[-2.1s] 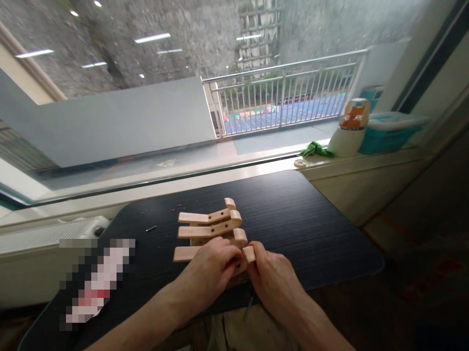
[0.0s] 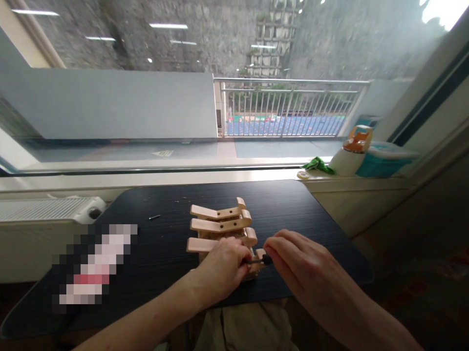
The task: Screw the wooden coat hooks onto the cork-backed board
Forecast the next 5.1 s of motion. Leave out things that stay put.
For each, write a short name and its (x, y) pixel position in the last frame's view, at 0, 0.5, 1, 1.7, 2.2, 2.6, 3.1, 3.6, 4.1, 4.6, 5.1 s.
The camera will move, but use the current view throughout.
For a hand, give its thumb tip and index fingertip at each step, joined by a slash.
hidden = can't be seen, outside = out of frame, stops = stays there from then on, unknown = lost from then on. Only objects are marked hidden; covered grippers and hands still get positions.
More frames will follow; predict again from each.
loose wooden coat hook: (254, 266) (253, 266) (255, 264) (256, 264) (255, 264) (254, 262) (249, 266) (239, 275) (227, 291) (234, 268) (237, 271)
black-handled screwdriver: (265, 259) (258, 259) (250, 252) (256, 248) (269, 255) (281, 261) (289, 277) (275, 294) (259, 311) hidden hidden
left hand: (247, 265)/(250, 272) (251, 263)/(251, 270) (249, 262)/(251, 265) (248, 264)/(247, 271) (249, 263)/(248, 271) (247, 264)/(250, 272) (245, 260)/(252, 267) (236, 271)/(240, 278) (218, 269)/(223, 275) (227, 265)/(231, 272) (227, 269)/(233, 278)
right hand: (271, 250)/(267, 262) (264, 258)/(263, 270) (258, 252)/(256, 261) (262, 248)/(262, 249) unknown

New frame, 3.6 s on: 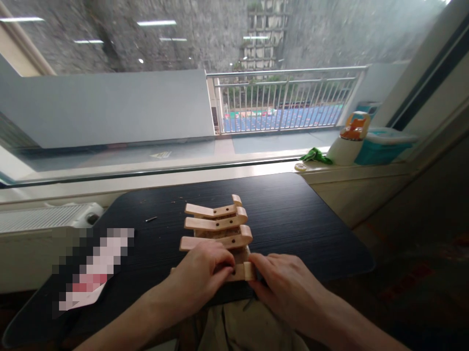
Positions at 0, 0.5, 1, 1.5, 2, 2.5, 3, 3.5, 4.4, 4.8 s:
loose wooden coat hook: (234, 272) (222, 289) (229, 266) (232, 269) (234, 263) (240, 261) (241, 258) (248, 261) stops
black-handled screwdriver: (270, 289) (255, 307) hidden hidden hidden hidden hidden hidden hidden hidden
left hand: (231, 268)/(235, 276) (211, 268)/(217, 274) (221, 263)/(226, 270) (222, 268)/(228, 276) (224, 262)/(232, 269) (235, 258)/(237, 269) (235, 255)/(235, 266) (240, 257)/(243, 263) (239, 263)/(243, 270) (240, 264)/(242, 271)
right hand: (257, 278)/(254, 278) (263, 288)/(255, 281) (263, 265)/(258, 259) (258, 269)/(254, 266) (257, 258)/(252, 253) (257, 257)/(254, 255) (258, 258)/(256, 259) (262, 256)/(260, 257) (263, 260)/(262, 261) (262, 263)/(261, 265)

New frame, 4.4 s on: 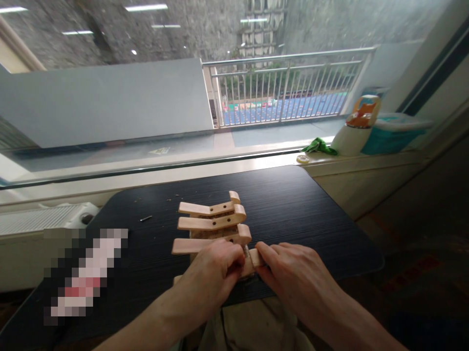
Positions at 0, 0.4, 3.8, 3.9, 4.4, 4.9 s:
loose wooden coat hook: (248, 266) (247, 267) hidden hidden hidden (221, 271)

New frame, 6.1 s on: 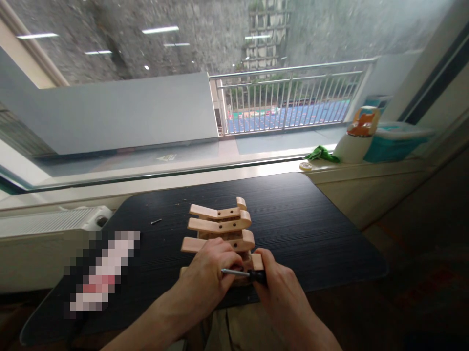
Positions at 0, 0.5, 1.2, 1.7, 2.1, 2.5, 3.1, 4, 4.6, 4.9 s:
loose wooden coat hook: (253, 263) (248, 265) (251, 263) (251, 261) (250, 263) (246, 266) (250, 264) (250, 269) (247, 271) (246, 274)
black-handled screwdriver: (251, 275) (250, 276) (261, 272) (263, 271) (261, 275) (263, 271) (264, 268) (270, 284) (263, 291) (260, 295)
left hand: (239, 271)/(243, 277) (241, 267)/(244, 269) (243, 267)/(244, 273) (243, 266)/(247, 270) (243, 264)/(245, 270) (240, 258)/(244, 263) (242, 263)/(249, 269) (243, 265)/(246, 270) (241, 268)/(246, 275) (242, 269)/(244, 280)
right hand: (258, 276)/(252, 259) (259, 275)/(251, 259) (260, 273)/(251, 261) (260, 270)/(252, 257) (261, 272)/(250, 249) (260, 272)/(251, 253) (262, 269)/(253, 252) (270, 285)/(256, 258) (262, 289)/(251, 264) (263, 291)/(251, 268)

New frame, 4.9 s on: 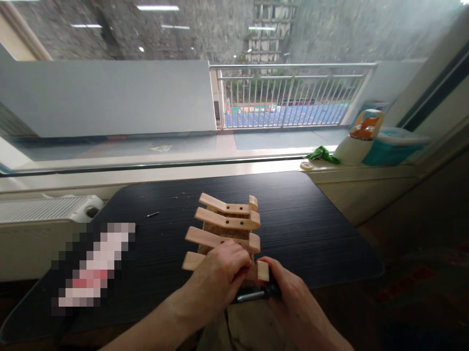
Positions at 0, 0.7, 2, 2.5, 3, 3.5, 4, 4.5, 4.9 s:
loose wooden coat hook: (251, 272) (237, 266) hidden hidden (221, 274) (220, 272) (222, 273) (240, 274) (240, 274)
black-handled screwdriver: (264, 292) (272, 286) hidden hidden (270, 297) (265, 296) (255, 300) (253, 297) (252, 297)
left hand: (247, 267)/(250, 278) (237, 251)/(245, 252) unknown

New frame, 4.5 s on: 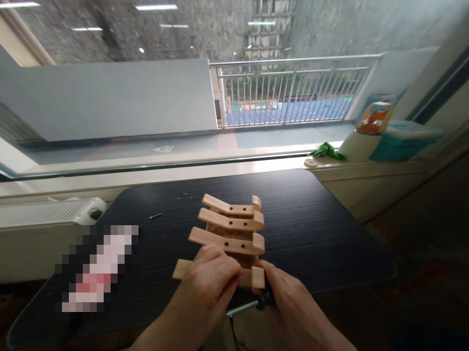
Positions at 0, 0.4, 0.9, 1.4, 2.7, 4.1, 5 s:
black-handled screwdriver: (258, 301) (257, 302) (258, 302) (260, 299) (254, 273) (247, 273) (241, 274)
left hand: (235, 272)/(239, 287) (239, 276)/(247, 288) (237, 278)/(247, 289) (238, 277)/(246, 289) (233, 276)/(244, 267) (233, 277)/(246, 268) (234, 283)/(244, 284)
right hand: (266, 294)/(250, 273) (268, 299)/(250, 274) (267, 299)/(251, 275) (270, 302)/(251, 273) (265, 276)/(262, 284) (261, 274)/(259, 290) (250, 278)/(253, 291)

